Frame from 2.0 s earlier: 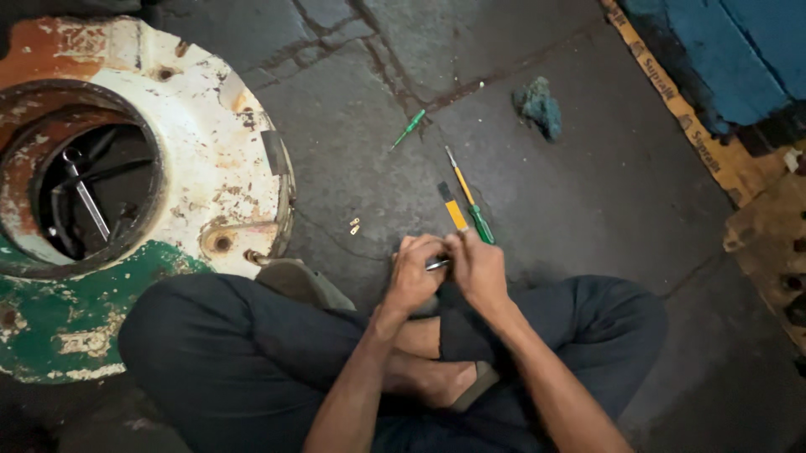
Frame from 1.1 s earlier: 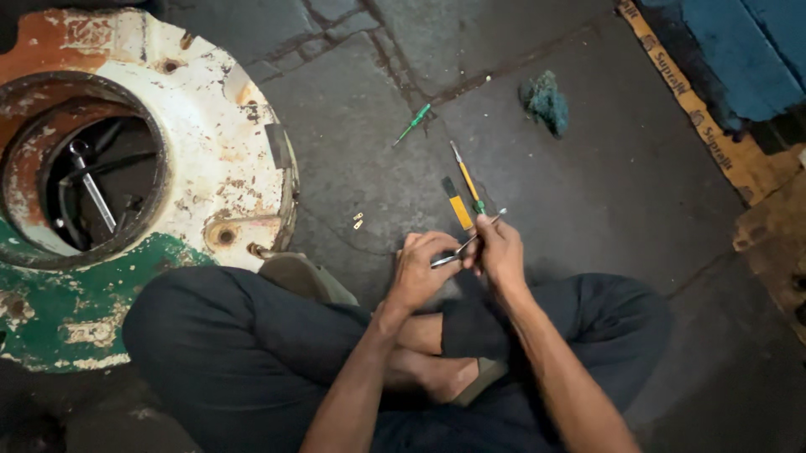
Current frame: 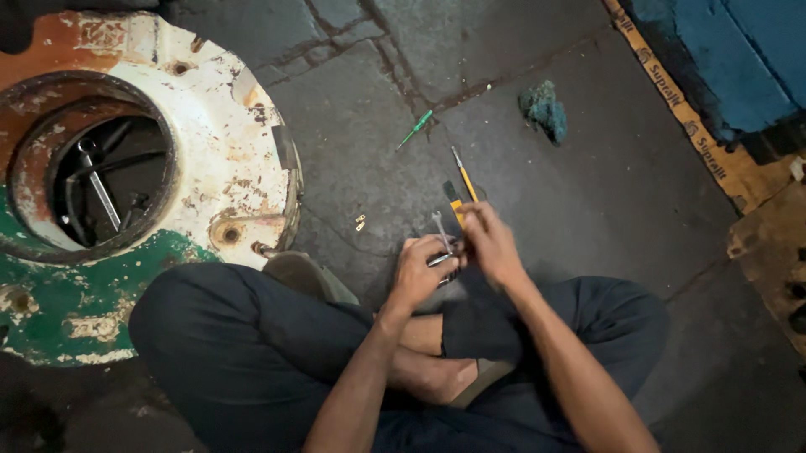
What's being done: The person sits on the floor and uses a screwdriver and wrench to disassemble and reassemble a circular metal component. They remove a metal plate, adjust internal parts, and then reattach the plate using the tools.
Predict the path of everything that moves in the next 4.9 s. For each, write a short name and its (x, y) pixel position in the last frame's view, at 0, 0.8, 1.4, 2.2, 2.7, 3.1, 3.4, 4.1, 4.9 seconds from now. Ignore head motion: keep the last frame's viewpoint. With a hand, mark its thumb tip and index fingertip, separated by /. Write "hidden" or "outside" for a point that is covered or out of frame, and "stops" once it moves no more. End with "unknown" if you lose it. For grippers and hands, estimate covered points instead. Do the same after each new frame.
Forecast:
round black and chrome metal component: (442, 263) (427, 244) stops
small silver wrench: (443, 233) (404, 217) (398, 217) (401, 218) (400, 218) (402, 218) (402, 217) (426, 204) (431, 204)
yellow screwdriver with green handle: (469, 185) (482, 189) (475, 277) (485, 276) (484, 278) (485, 280) (485, 278) (482, 281) (481, 284)
left hand: (455, 260)/(452, 251) (432, 237)/(426, 227) (435, 246)/(423, 232) stops
right hand: (469, 219)/(462, 218) (492, 211)/(498, 213) (479, 305)/(496, 298) (491, 309)/(505, 288) (490, 311)/(502, 292) (491, 312)/(503, 293) (494, 307)/(506, 290) (498, 299)/(490, 318) (492, 308)/(500, 314)

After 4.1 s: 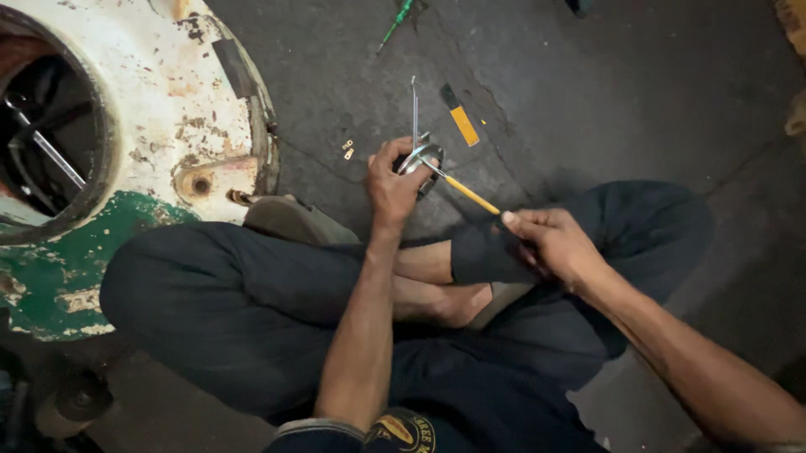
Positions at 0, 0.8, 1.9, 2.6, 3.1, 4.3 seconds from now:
small silver wrench: (414, 113) (420, 112) (425, 115) (433, 119) (436, 117) (436, 125)
right hand: (507, 216)/(499, 236) (500, 227)/(510, 232) (496, 225)/(515, 240) (505, 209)/(513, 249) (495, 224)/(524, 226) (509, 208)/(519, 251)

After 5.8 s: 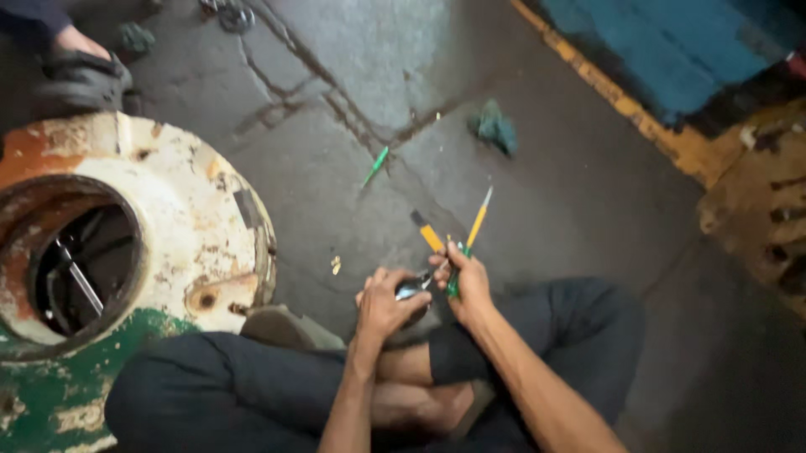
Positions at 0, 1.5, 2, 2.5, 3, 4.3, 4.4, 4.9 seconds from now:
yellow screwdriver with green handle: (474, 233) (429, 225) (406, 242) (465, 226) (462, 212) (465, 216) (466, 224) (449, 214)
right hand: (452, 243)/(443, 251) (421, 254)/(429, 260) (413, 257)/(425, 256) (443, 244)/(441, 253) (438, 240)/(442, 249) (441, 240)/(441, 249) (443, 242)/(443, 251) (428, 246)/(437, 248)

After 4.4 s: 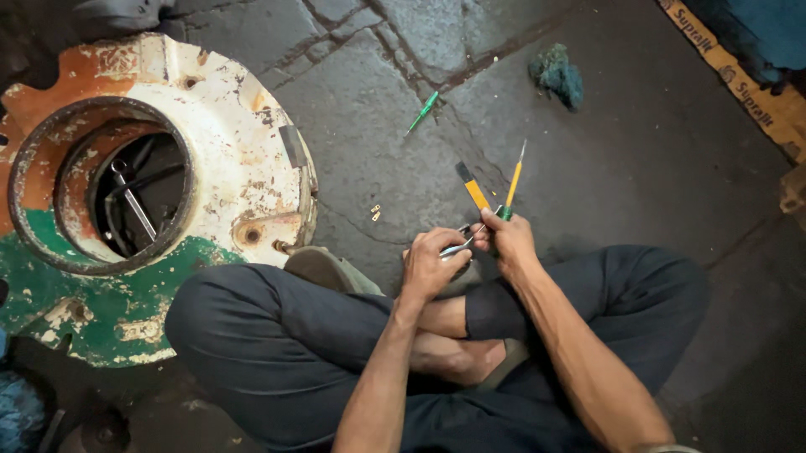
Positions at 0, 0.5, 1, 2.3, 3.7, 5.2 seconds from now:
round black and chrome metal component: (455, 254) (454, 254) (456, 252) (457, 254) (458, 258) (463, 273)
small silver wrench: (480, 229) (481, 228) (481, 227) (482, 232) (471, 238) (502, 220)
yellow screwdriver with green handle: (513, 190) (498, 177) (522, 185) (516, 187) (478, 176) (539, 180)
left hand: (467, 253)/(463, 242) (464, 250)/(462, 240) (468, 250)/(462, 236) (472, 252)/(466, 242) (473, 256)/(467, 244) (473, 248)/(450, 230)
right hand: (486, 207)/(484, 216) (472, 208)/(481, 211) (490, 203)/(486, 211) (489, 212)/(489, 219) (468, 209)/(475, 214) (507, 201)/(502, 212)

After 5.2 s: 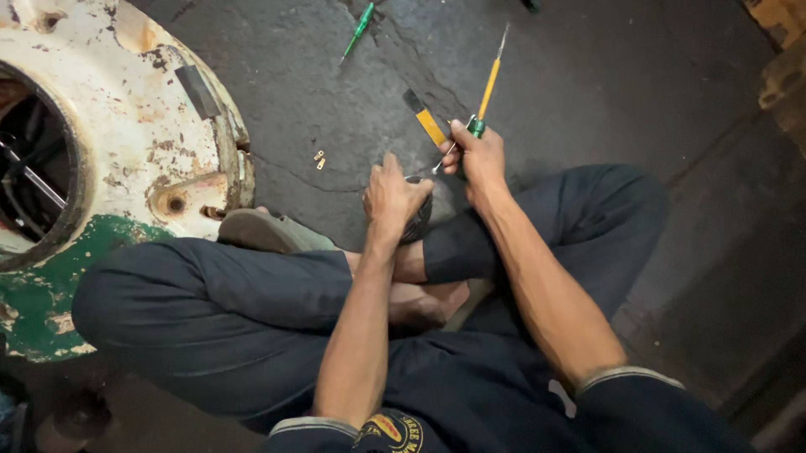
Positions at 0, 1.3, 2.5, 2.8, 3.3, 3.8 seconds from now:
round black and chrome metal component: (417, 209) (405, 210) (408, 204) (389, 197) (402, 190) (405, 191)
small silver wrench: (452, 146) (433, 181) (404, 158) (355, 155) (383, 153) (385, 155)
yellow screwdriver with green handle: (487, 93) (463, 118) (424, 124) (446, 181) (462, 221) (468, 228)
left hand: (424, 181)/(397, 164) (423, 209)/(414, 200) (415, 198)/(403, 189) (390, 179)/(375, 182) (418, 187)/(394, 183) (417, 188)/(395, 186)
right hand: (455, 123)/(451, 137) (439, 157)/(440, 168) (417, 168)/(427, 164) (472, 200)/(480, 165) (494, 242)/(498, 226) (496, 256)/(499, 239)

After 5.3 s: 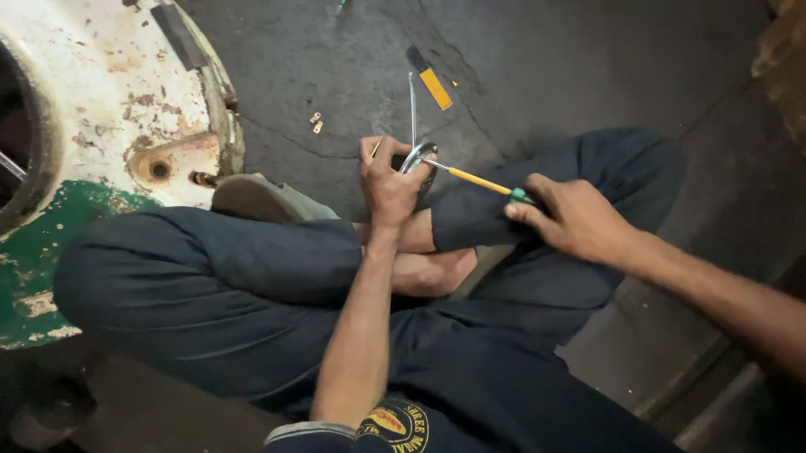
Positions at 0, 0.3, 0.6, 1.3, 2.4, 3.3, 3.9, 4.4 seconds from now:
round black and chrome metal component: (418, 161) (418, 163) (420, 164) (422, 165) (423, 165) (434, 177) (461, 170) (396, 168)
small silver wrench: (413, 109) (419, 111) (423, 112) (427, 117) (423, 115) (439, 114) (509, 104) (505, 106)
yellow screwdriver with green handle: (492, 186) (492, 191) (492, 198) (489, 201) (490, 198) (449, 75) (565, 61) (570, 59)
left hand: (433, 159)/(411, 155) (432, 160)/(411, 156) (435, 161)/(414, 157) (433, 166)/(415, 162) (437, 165)/(418, 161) (432, 188)/(425, 126) (453, 168)/(452, 149) (456, 164)/(450, 164)
right hand: (513, 210)/(540, 206) (513, 220)/(536, 215) (511, 219)/(535, 220) (508, 213)/(523, 236) (517, 198)/(535, 239) (434, 120)/(437, 122) (522, 87)/(521, 93) (522, 89)/(520, 94)

